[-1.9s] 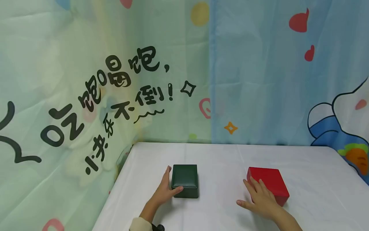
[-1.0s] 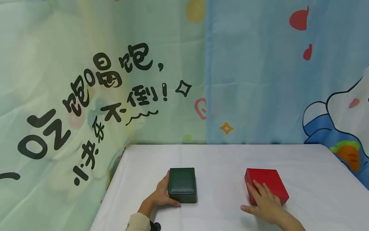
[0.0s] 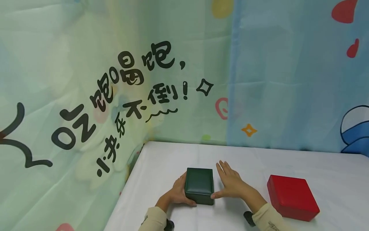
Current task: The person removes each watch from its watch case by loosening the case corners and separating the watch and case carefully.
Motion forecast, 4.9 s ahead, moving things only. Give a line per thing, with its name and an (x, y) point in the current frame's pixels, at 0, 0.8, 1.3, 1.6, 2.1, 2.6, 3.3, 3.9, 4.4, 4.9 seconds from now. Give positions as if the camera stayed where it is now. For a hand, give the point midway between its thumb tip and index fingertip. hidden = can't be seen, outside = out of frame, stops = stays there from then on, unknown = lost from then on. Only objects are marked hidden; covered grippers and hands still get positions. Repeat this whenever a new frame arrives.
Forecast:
dark green watch case: (199, 186) (199, 186) (199, 184) (199, 184) (199, 178) stops
right hand: (224, 175) (215, 176) (215, 173) (214, 168) (213, 153) (214, 152) (221, 150) (208, 175) (209, 180) (209, 179)

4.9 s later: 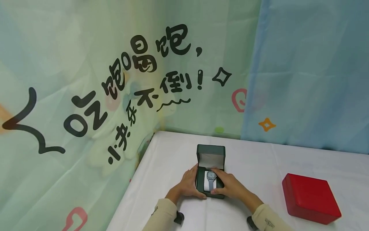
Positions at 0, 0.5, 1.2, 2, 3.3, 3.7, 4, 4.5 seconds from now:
gray-blue wristwatch: (211, 176) (212, 173) (227, 178) (241, 188) (234, 189) (236, 190) stops
white watch cushion: (210, 181) (210, 178) (222, 179) (233, 185) (226, 188) stops
left hand: (213, 174) (213, 175) (214, 177) (213, 179) (235, 182) stops
right hand: (221, 175) (221, 173) (234, 174) (243, 179) (237, 181) stops

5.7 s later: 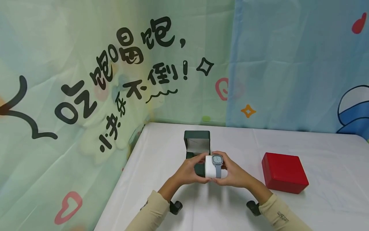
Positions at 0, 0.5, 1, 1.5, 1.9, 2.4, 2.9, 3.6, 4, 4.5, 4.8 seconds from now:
gray-blue wristwatch: (217, 161) (219, 160) (219, 160) (220, 159) (219, 159) (219, 161) (225, 155) (222, 164) (221, 168) (219, 171) (221, 171)
white watch cushion: (212, 167) (212, 166) (211, 166) (211, 166) (209, 165) (209, 166) (205, 166) (202, 166) stops
left hand: (221, 163) (221, 163) (219, 163) (219, 162) (218, 162) (218, 163) (214, 162) (210, 162) stops
right hand: (222, 162) (224, 162) (224, 162) (225, 161) (224, 160) (225, 160) (230, 153) (231, 160) (231, 164) stops

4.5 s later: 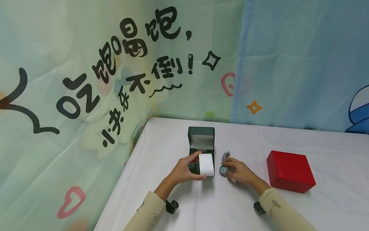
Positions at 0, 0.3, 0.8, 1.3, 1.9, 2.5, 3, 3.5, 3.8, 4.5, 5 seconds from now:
gray-blue wristwatch: (224, 169) (226, 169) (224, 157) stops
white watch cushion: (206, 165) (206, 165) (207, 166) (205, 164) (201, 160) stops
left hand: (215, 161) (214, 162) (216, 162) (214, 161) (210, 156) (211, 156) (211, 156) (212, 157) (212, 158) (211, 156) (205, 156)
right hand: (234, 165) (235, 164) (231, 153) (217, 161) (213, 157) stops

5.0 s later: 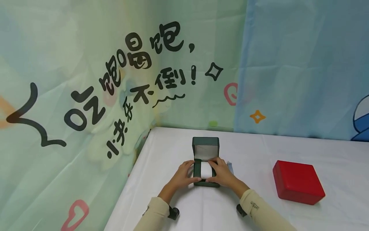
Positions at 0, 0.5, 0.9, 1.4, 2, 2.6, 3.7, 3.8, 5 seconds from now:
right hand: (218, 166) (220, 167) (221, 166) (232, 148) (225, 140) (224, 143) (224, 151) (224, 152) (224, 162)

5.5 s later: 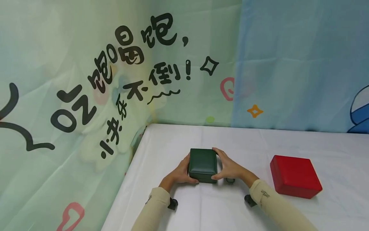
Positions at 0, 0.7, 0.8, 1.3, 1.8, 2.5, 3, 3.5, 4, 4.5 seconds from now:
left hand: (207, 161) (208, 162) (207, 162) (223, 150) (266, 163) (284, 174) stops

